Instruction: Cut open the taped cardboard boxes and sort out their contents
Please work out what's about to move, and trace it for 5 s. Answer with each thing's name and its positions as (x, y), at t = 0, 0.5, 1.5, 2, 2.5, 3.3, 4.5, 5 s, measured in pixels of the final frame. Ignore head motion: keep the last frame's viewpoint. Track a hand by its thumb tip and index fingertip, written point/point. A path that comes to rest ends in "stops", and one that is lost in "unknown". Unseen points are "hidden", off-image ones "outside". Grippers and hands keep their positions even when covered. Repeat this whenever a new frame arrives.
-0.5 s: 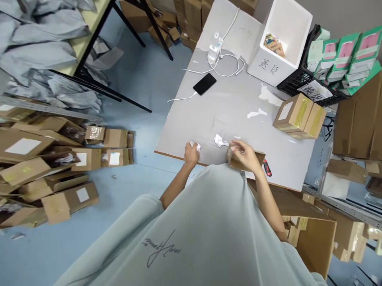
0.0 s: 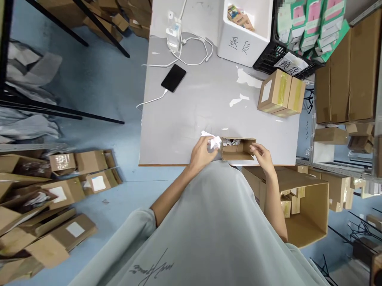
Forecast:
open cardboard box: (238, 150) (237, 149) (235, 148) (227, 148) (214, 148) (70, 223) outside outside
crumpled white paper: (215, 143) (227, 146) (227, 146) (227, 146) (211, 147) (41, 248) hidden hidden
crumpled white paper scrap: (206, 134) (209, 138) (235, 146) (236, 146) (221, 148) (49, 236) hidden hidden
left hand: (215, 148)/(214, 139) (211, 141)/(212, 133) (239, 155)/(238, 144) (206, 142)/(209, 144) unknown
right hand: (251, 147)/(250, 144) (256, 150)/(254, 147) (260, 149)/(255, 146) (253, 148)/(249, 149) (236, 147)/(228, 147) (72, 205)/(83, 206) unknown

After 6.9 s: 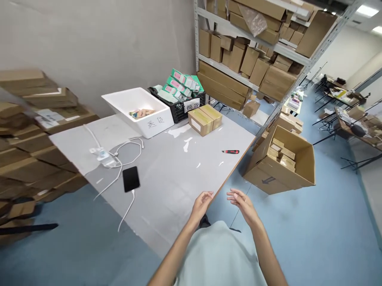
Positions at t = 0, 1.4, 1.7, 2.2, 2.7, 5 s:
taped cardboard box with white label: (211, 116) (212, 109) (218, 108) (237, 116) (202, 147) (205, 154)
left hand: (214, 195)/(211, 199) (220, 127)/(219, 134) (226, 126)/(224, 132) (209, 133)/(208, 139) (190, 172)/(188, 170) (193, 177)/(193, 177)
right hand: (234, 194)/(229, 191) (207, 121)/(213, 117) (215, 118)/(219, 116) (239, 138)/(239, 135) (219, 161)/(204, 154) unknown

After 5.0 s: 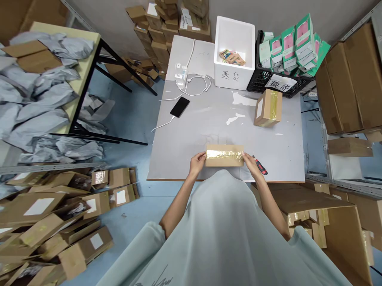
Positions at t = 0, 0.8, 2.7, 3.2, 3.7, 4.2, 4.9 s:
taped cardboard box with white label: (224, 156) (224, 155) (224, 150) (225, 151) (242, 153) (243, 152) (213, 158)
left hand: (205, 154)/(206, 152) (204, 156)/(207, 154) (208, 151)/(209, 150) (216, 157)/(217, 153) (219, 158)/(220, 154) (227, 157)/(228, 154) (202, 160)/(203, 158)

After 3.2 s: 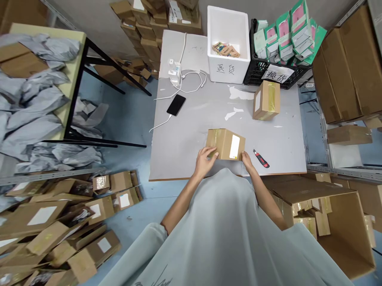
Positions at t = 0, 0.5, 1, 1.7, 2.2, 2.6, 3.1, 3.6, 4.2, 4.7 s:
taped cardboard box with white label: (226, 145) (243, 146) (244, 145) (215, 152) (222, 153) (222, 152) (213, 149) (240, 149) (246, 148) (225, 154)
left hand: (217, 153)/(218, 149) (220, 153)/(221, 149) (228, 152)/(229, 149) (203, 157)/(204, 154) (207, 164)/(210, 157) (205, 162)/(208, 158) (204, 160)/(205, 152) (225, 155)/(227, 150) (225, 149)/(225, 148) (208, 151)/(204, 148)
right hand: (242, 148)/(238, 149) (245, 152)/(254, 144) (231, 154)/(249, 140) (230, 158)/(235, 145) (213, 161)/(229, 150) (235, 153)/(244, 149) (227, 156)/(228, 154) (238, 154)/(248, 143) (250, 151)/(259, 142) unknown

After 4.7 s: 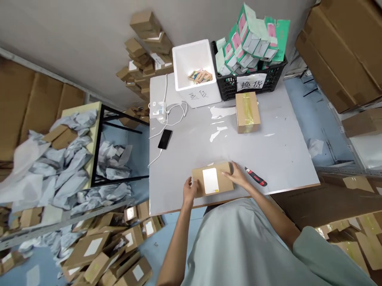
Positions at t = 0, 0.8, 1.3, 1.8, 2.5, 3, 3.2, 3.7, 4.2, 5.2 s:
taped cardboard box with white label: (213, 180) (216, 179) (216, 179) (214, 179) (203, 176) (201, 182) stops
taped cardboard box with white label: (248, 112) (253, 112) (271, 110) (269, 106) stops
red and black utility knife: (256, 176) (256, 176) (256, 176) (252, 174) (232, 172) (208, 179) (204, 183) (200, 183) (197, 183) (224, 175)
left hand: (195, 179)/(193, 176) (233, 139)/(233, 132) (200, 162)/(198, 158) (197, 168)/(202, 171) (196, 184)/(193, 175) (193, 188)/(195, 174) stops

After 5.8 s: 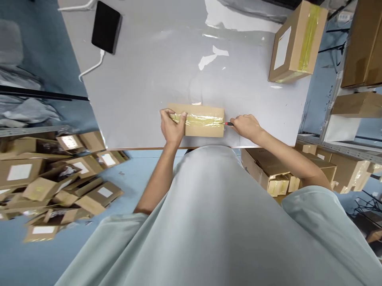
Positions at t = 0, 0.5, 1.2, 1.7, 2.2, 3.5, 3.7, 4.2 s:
taped cardboard box with white label: (196, 121) (198, 121) (184, 121) (208, 121) (191, 129) (186, 129) (187, 128) (191, 127)
red and black utility knife: (232, 124) (234, 126) (224, 128) (233, 127) (215, 126) (176, 136) (173, 134) (174, 142)
left hand: (186, 113)/(173, 114) (185, 114)/(173, 114) (153, 109)/(149, 111) (184, 113)/(187, 110) (177, 115)/(180, 110) (172, 118)/(173, 117) (173, 116)/(174, 116) (173, 115)/(175, 115)
right hand: (231, 126)/(233, 124) (232, 127)/(231, 126) (222, 118)/(218, 123) (229, 123)/(230, 129) (208, 126)/(214, 126) (173, 143)/(183, 129) (170, 144)/(180, 133) (174, 151)/(182, 145)

